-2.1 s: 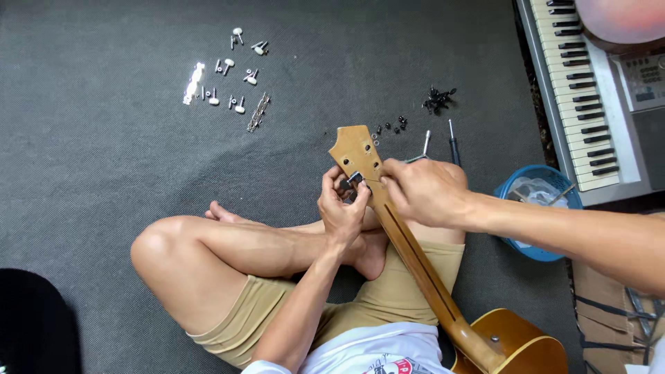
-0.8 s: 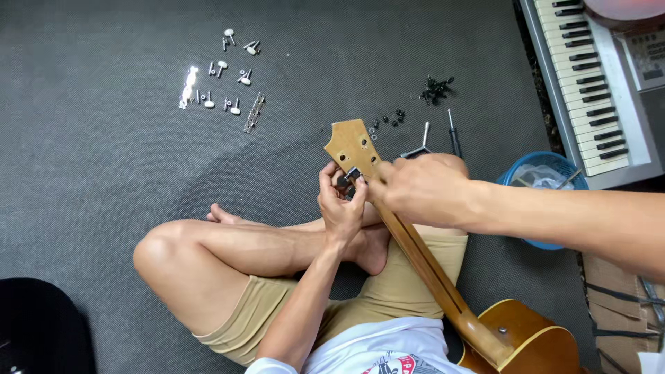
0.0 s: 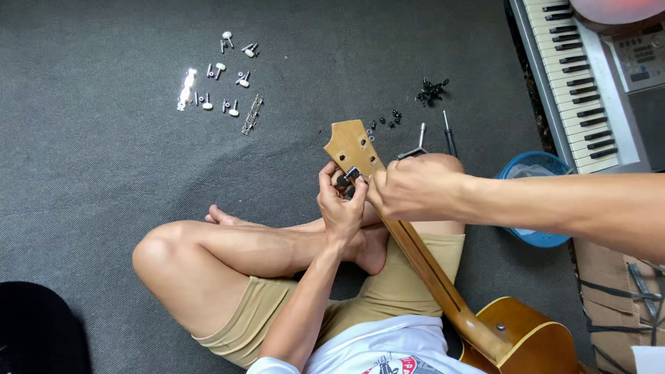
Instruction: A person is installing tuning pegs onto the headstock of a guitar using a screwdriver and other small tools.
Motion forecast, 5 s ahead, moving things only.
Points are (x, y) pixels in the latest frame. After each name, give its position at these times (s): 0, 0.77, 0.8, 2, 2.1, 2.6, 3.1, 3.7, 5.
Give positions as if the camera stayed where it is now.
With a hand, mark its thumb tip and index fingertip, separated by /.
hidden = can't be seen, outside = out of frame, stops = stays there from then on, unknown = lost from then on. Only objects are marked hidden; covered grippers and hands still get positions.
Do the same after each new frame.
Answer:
acoustic guitar with light wooden neck: (442, 294) (441, 295) (441, 294) (439, 291) (441, 290) (439, 294) (441, 294) (444, 297) (435, 272)
small red-handled screwdriver: (372, 181) (368, 183) (367, 183) (376, 175) (379, 175) (377, 178) (371, 183) (384, 177) (438, 84)
left hand: (358, 182)/(340, 163) (361, 180)/(346, 159) (361, 180)/(348, 159) (353, 179)/(343, 150) (355, 181)/(343, 152) (361, 180)/(342, 158) (360, 181)/(345, 158) (362, 180)/(348, 163) (311, 174)/(312, 175)
right hand: (390, 192)/(390, 188) (390, 192)/(383, 191) (389, 192)/(383, 191) (380, 176)/(377, 179) (382, 176)/(377, 179) (397, 187)/(393, 184) (387, 192)/(382, 185) (396, 172)/(399, 180) (430, 92)/(433, 89)

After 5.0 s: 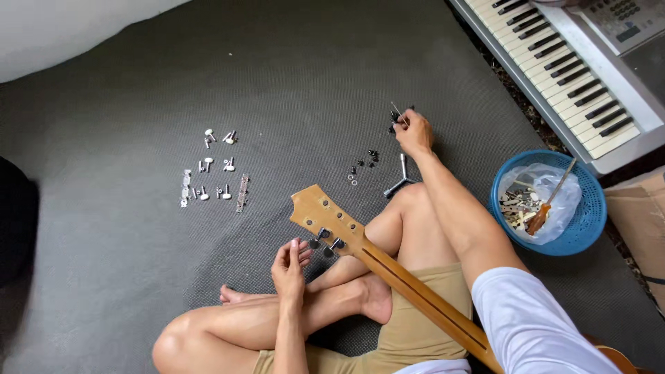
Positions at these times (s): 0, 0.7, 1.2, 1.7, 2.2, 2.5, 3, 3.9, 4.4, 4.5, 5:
small red-handled screwdriver: (401, 115) (402, 157) (380, 229) (397, 124) (408, 124) (422, 123) (372, 200) (363, 231) (331, 227) (331, 229) (324, 233)
black tuning peg: (395, 126) (368, 170) (340, 233) (386, 141) stops
black tuning peg: hidden hidden hidden hidden (401, 126) (407, 131) (343, 207) (299, 229) stops
left hand: (294, 242)/(298, 239) (301, 265)/(306, 254) (342, 254)/(334, 240) (276, 256)/(275, 248) (287, 251)/(287, 243) (287, 251)/(288, 244) (322, 244)/(315, 231) (300, 232)/(296, 225) stops
right hand: (396, 125)/(398, 121) (373, 173)/(383, 172) (348, 233)/(355, 230) (390, 144)/(392, 138) (393, 135)/(404, 137) (410, 136)/(409, 136) (356, 214)/(354, 209) (370, 236)/(353, 223) (339, 226)/(339, 228) (336, 228)/(339, 232) (329, 232)/(340, 237)

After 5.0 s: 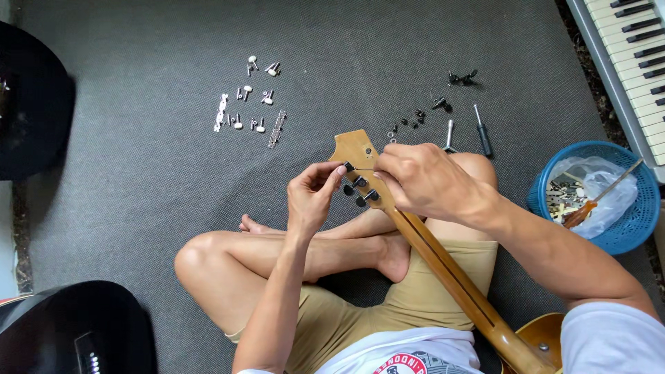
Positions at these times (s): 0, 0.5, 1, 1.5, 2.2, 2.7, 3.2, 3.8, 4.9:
small red-handled screwdriver: (375, 170) (371, 169) (368, 170) (365, 170) (360, 174) (362, 174) (360, 174) (362, 173) (366, 172)
left hand: (344, 168)/(342, 163) (345, 169)/(343, 164) (345, 168)/(326, 159) (349, 169)/(340, 147) (352, 173)/(341, 151) (357, 177)/(339, 150) (355, 176)/(334, 151) stops
right hand: (380, 170)/(390, 178) (373, 168)/(374, 172) (379, 173)/(362, 170) (382, 183)/(378, 173) (384, 186)/(383, 178) (380, 182)/(385, 176) (381, 183)/(382, 176) (373, 177)/(381, 173) (372, 167)/(384, 173)

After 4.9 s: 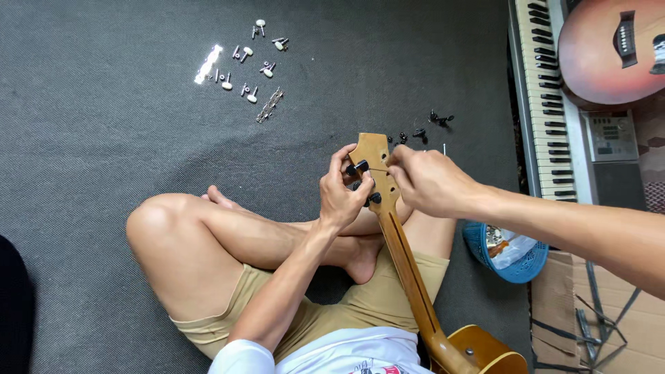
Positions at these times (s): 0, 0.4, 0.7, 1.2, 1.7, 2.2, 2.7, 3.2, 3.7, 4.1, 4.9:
small red-handled screwdriver: (387, 170) (382, 171) (382, 170) (381, 171) (381, 170) (382, 169) (379, 170) (374, 172) (375, 171) (458, 120) (458, 144)
black tuning peg: (359, 167) (358, 166) (359, 167) (358, 166) (357, 166) (357, 166) (356, 168) (357, 171) (352, 171) (347, 167) (333, 158)
left hand: (365, 173)/(354, 144) (363, 174)/(354, 144) (366, 175)/(355, 142) (367, 175)/(353, 143) (364, 175)/(352, 146) (365, 174)/(353, 145) (366, 175)/(355, 146) (366, 176)/(354, 147) (364, 177)/(353, 147) (372, 171)/(354, 146) (337, 156)/(346, 157)
right hand: (396, 167)/(402, 175) (405, 188)/(393, 181) (408, 185)/(393, 175) (406, 183)/(393, 179) (406, 198)/(391, 178) (398, 176)/(396, 179) (399, 179)/(391, 176) (396, 184)/(389, 180) (398, 188)/(392, 183) (458, 132)/(451, 119) (444, 144)/(442, 138)

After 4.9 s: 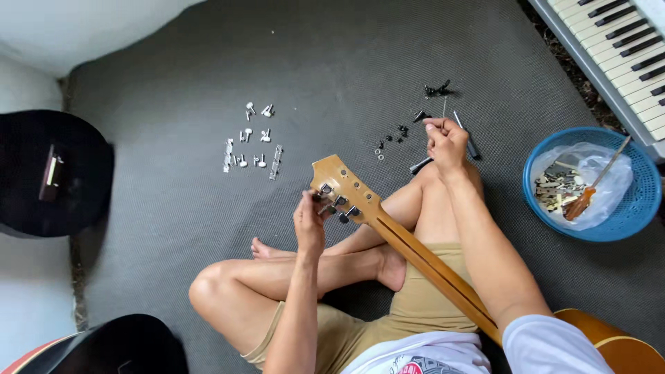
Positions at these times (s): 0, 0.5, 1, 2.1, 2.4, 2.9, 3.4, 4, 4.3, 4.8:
acoustic guitar with light wooden neck: (457, 288) (463, 301) (462, 326) (439, 266) stops
small red-handled screwdriver: (444, 118) (451, 122) (468, 140) (440, 101) (429, 102) hidden hidden (423, 72) (431, 89) (415, 98)
black tuning peg: (422, 116) (422, 116) (422, 116) (422, 116) (428, 120) (364, 150) (349, 168) stops
black tuning peg: (322, 191) (320, 197) (305, 217) (331, 193) stops
left hand: (308, 193)/(321, 189) (313, 200)/(319, 202) (297, 218)/(305, 224) (305, 155)/(311, 169) (303, 156)/(309, 169) (307, 158)/(311, 170) (307, 159)/(311, 170) (309, 159)/(312, 171) stops
right hand: (429, 126)/(424, 121) (433, 128)/(428, 123) (449, 141)/(443, 130) (431, 118)/(433, 109) (431, 120)/(429, 113) (365, 142)/(360, 140) (348, 160)/(345, 163) (417, 88)/(415, 85) (428, 107)/(425, 101) (416, 109)/(420, 112)

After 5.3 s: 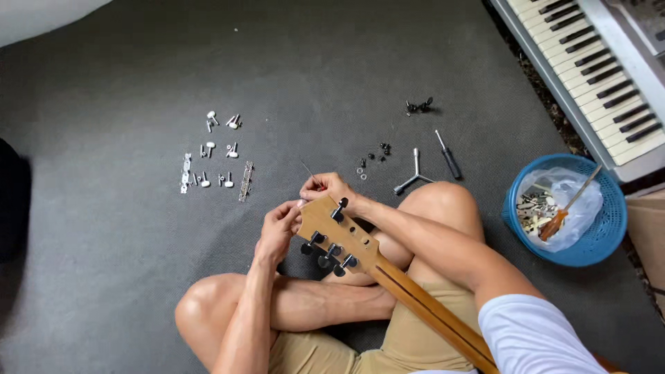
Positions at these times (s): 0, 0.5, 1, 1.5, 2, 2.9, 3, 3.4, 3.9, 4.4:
acoustic guitar with light wooden neck: (428, 316) (428, 316) (428, 316) (428, 316) (428, 316) (428, 316) (433, 314) (447, 326) (453, 328) (454, 327)
small red-handled screwdriver: (317, 182) (318, 190) (314, 179) (309, 192) (307, 193) (350, 158) (368, 161) (362, 227) (352, 233) (353, 229)
left hand: (300, 207)/(307, 206) (293, 199)/(298, 202) (276, 192)/(279, 191) (283, 195)/(287, 192) (284, 196)/(287, 196) (279, 201)/(283, 189) (301, 214)/(293, 186) (329, 223)/(333, 206) (331, 222)/(331, 206) (332, 223)/(328, 210)
right hand: (303, 193)/(303, 193) (298, 196)/(297, 194) (316, 178)/(304, 176) (315, 192)/(306, 192) (312, 192)/(304, 196) (359, 168)/(333, 156) (379, 163)/(354, 157) (396, 230)/(359, 227) (385, 231)/(353, 227) (369, 239)/(351, 232)

